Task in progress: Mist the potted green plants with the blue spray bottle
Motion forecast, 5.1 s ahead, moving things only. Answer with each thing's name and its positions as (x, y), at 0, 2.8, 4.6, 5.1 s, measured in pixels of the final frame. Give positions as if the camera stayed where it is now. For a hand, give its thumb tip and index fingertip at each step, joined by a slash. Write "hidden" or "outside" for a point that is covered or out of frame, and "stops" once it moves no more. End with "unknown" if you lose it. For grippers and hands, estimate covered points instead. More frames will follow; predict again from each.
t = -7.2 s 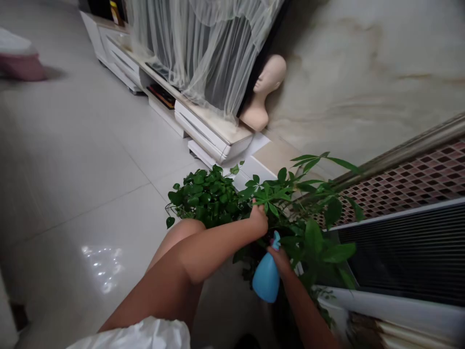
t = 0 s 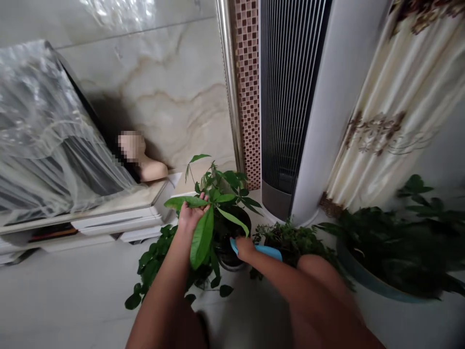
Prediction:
blue spray bottle: (263, 253) (245, 271) (236, 245) (223, 274)
left hand: (186, 201)/(198, 192) (176, 209)/(168, 200) (216, 242)/(221, 245) (236, 293)/(230, 225)
right hand: (234, 252)/(235, 244) (225, 239)/(227, 235) (234, 219)/(238, 212) unknown

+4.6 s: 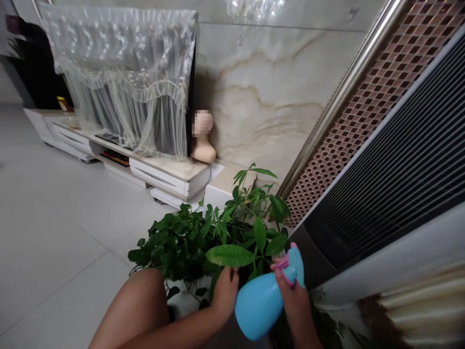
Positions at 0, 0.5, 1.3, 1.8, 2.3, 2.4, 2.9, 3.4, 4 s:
blue spray bottle: (264, 299) (248, 340) (237, 305) (235, 306) (230, 301) (233, 291) (218, 291) (223, 321) (218, 304)
left hand: (237, 269)/(238, 274) outside/(274, 276) (254, 270)/(256, 259) (249, 269)/(250, 265) (239, 249)/(241, 255) (233, 240)/(235, 230) (232, 247)/(233, 246) (250, 308)/(245, 272) (234, 275)/(237, 266)

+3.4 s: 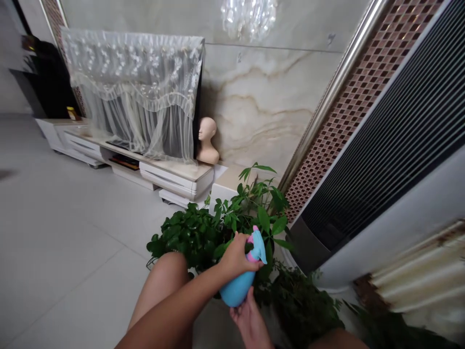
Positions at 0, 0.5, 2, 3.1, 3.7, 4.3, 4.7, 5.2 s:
blue spray bottle: (241, 277) (234, 271) (224, 270) (226, 246) (227, 231) (236, 234) (236, 238) (222, 239)
left hand: (261, 267)/(255, 243) (247, 247)/(248, 241) (235, 242)/(239, 238) (242, 215)/(245, 216) (243, 209)/(244, 210) (245, 212)/(248, 212) (246, 217)/(249, 218) (238, 219)/(240, 218)

